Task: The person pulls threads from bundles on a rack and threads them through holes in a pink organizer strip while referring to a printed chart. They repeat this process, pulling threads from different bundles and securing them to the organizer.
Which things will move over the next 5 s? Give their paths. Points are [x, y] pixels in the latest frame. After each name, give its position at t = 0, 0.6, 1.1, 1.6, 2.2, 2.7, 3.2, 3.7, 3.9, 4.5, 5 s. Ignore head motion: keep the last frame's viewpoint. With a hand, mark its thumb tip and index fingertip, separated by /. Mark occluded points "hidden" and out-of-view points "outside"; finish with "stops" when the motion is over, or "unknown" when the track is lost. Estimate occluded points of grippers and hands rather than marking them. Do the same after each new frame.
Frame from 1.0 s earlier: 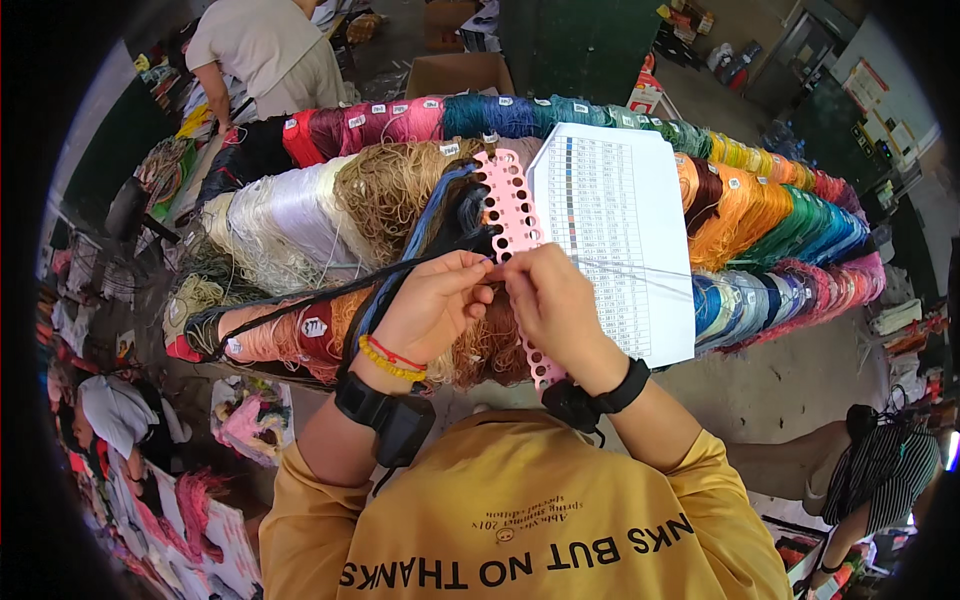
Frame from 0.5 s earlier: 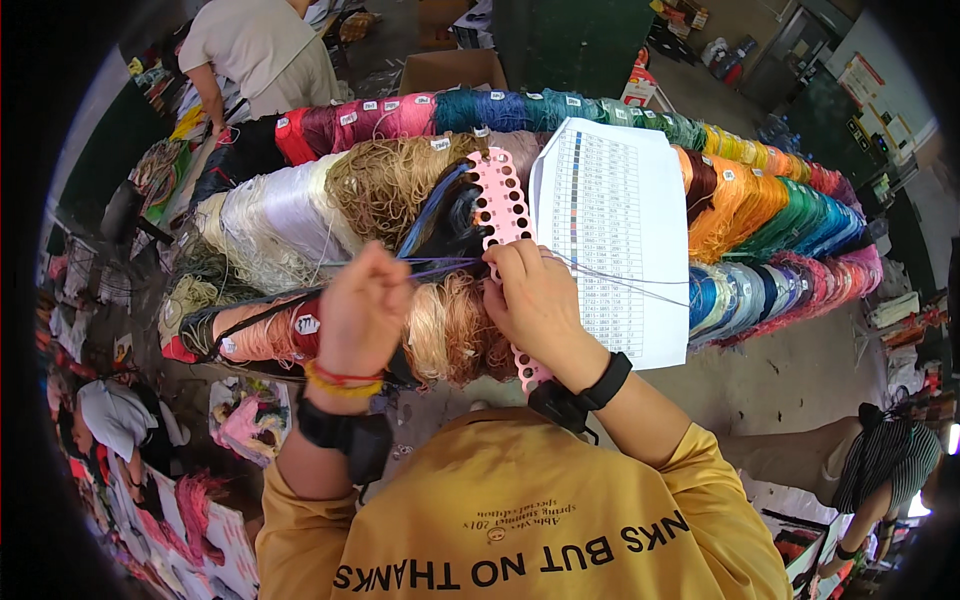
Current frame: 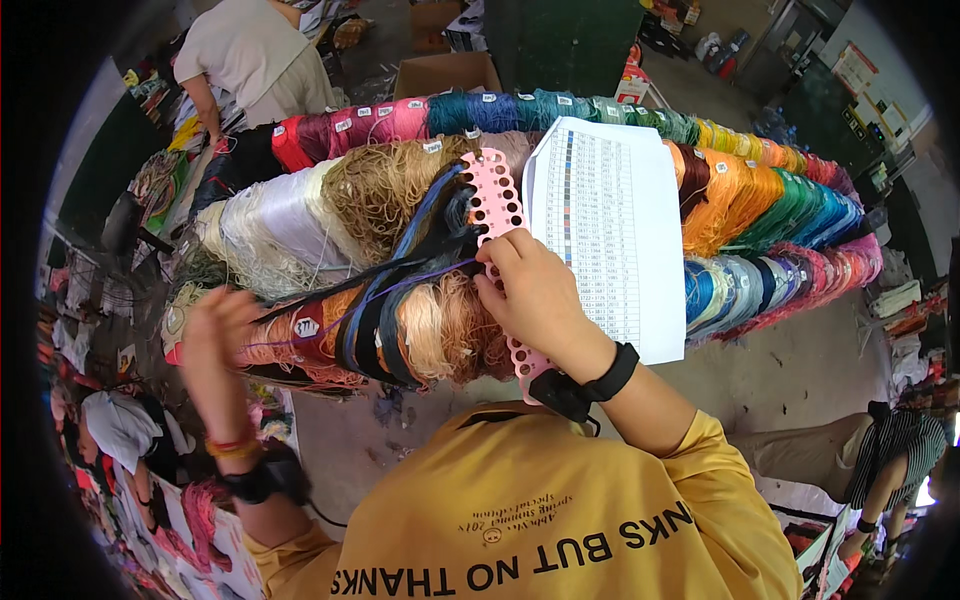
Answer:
purple thread strand: [382, 291] [330, 325] [330, 325] [330, 325] [330, 325] [330, 325] [330, 325] [330, 325] [330, 325] [330, 325] [330, 314]
coral red thread strand: hidden [505, 257] [642, 241] [614, 227] [602, 232] [602, 237] [599, 249] [339, 298] [383, 284] [362, 290] [357, 294]
left hand: [197, 317]/[219, 290] [424, 281]/[422, 225] [359, 247]/[376, 230] [450, 249]/[449, 235] [479, 259]/[489, 251] [461, 257]/[467, 255] [448, 247]/[462, 245] [141, 337]/[141, 335] [326, 304]/[328, 294] [488, 290]/[483, 296] [474, 293]/[470, 296]
right hand: [485, 280]/[491, 261] [570, 253]/[567, 270] [882, 182]/[877, 170] [517, 240]/[518, 240] [497, 251]/[505, 245] [506, 250]/[508, 244] [484, 285]/[490, 270] [486, 289]/[492, 266] [491, 286]/[497, 266] [626, 279]/[628, 260] [666, 230]/[662, 236]

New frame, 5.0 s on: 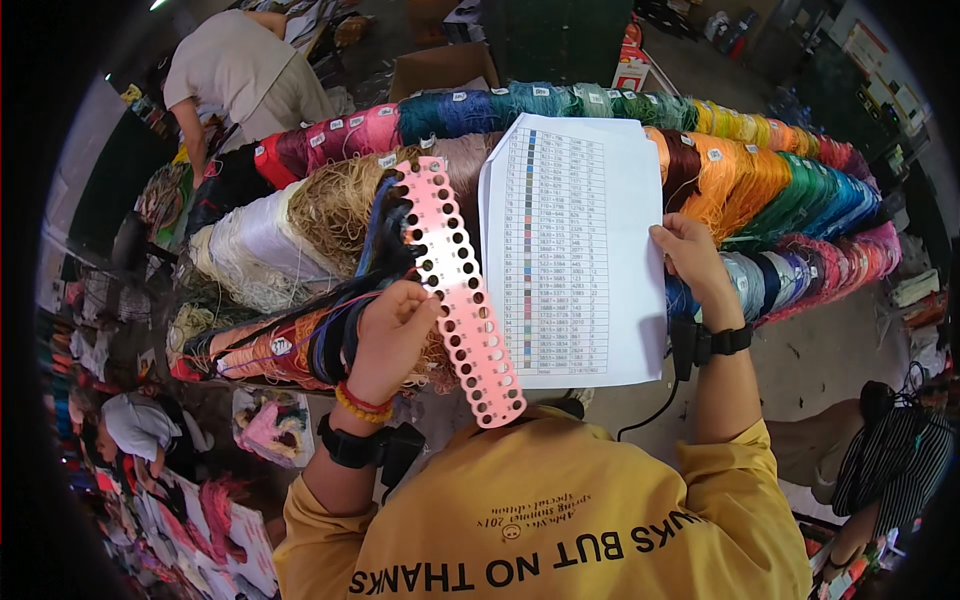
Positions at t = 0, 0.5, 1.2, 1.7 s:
pink thread organizer strip: [458, 291] [278, 309] [388, 269] [428, 261]
printed paper color chart: [574, 252] [571, 257] [638, 239] [664, 235]
left hand: [437, 305]/[434, 307] [252, 319]/[255, 312] [355, 285]/[360, 279] [399, 255]/[403, 253]
right hand: [653, 228]/[651, 234] [657, 229]/[654, 235] [721, 230]/[715, 235] [736, 218]/[732, 224]

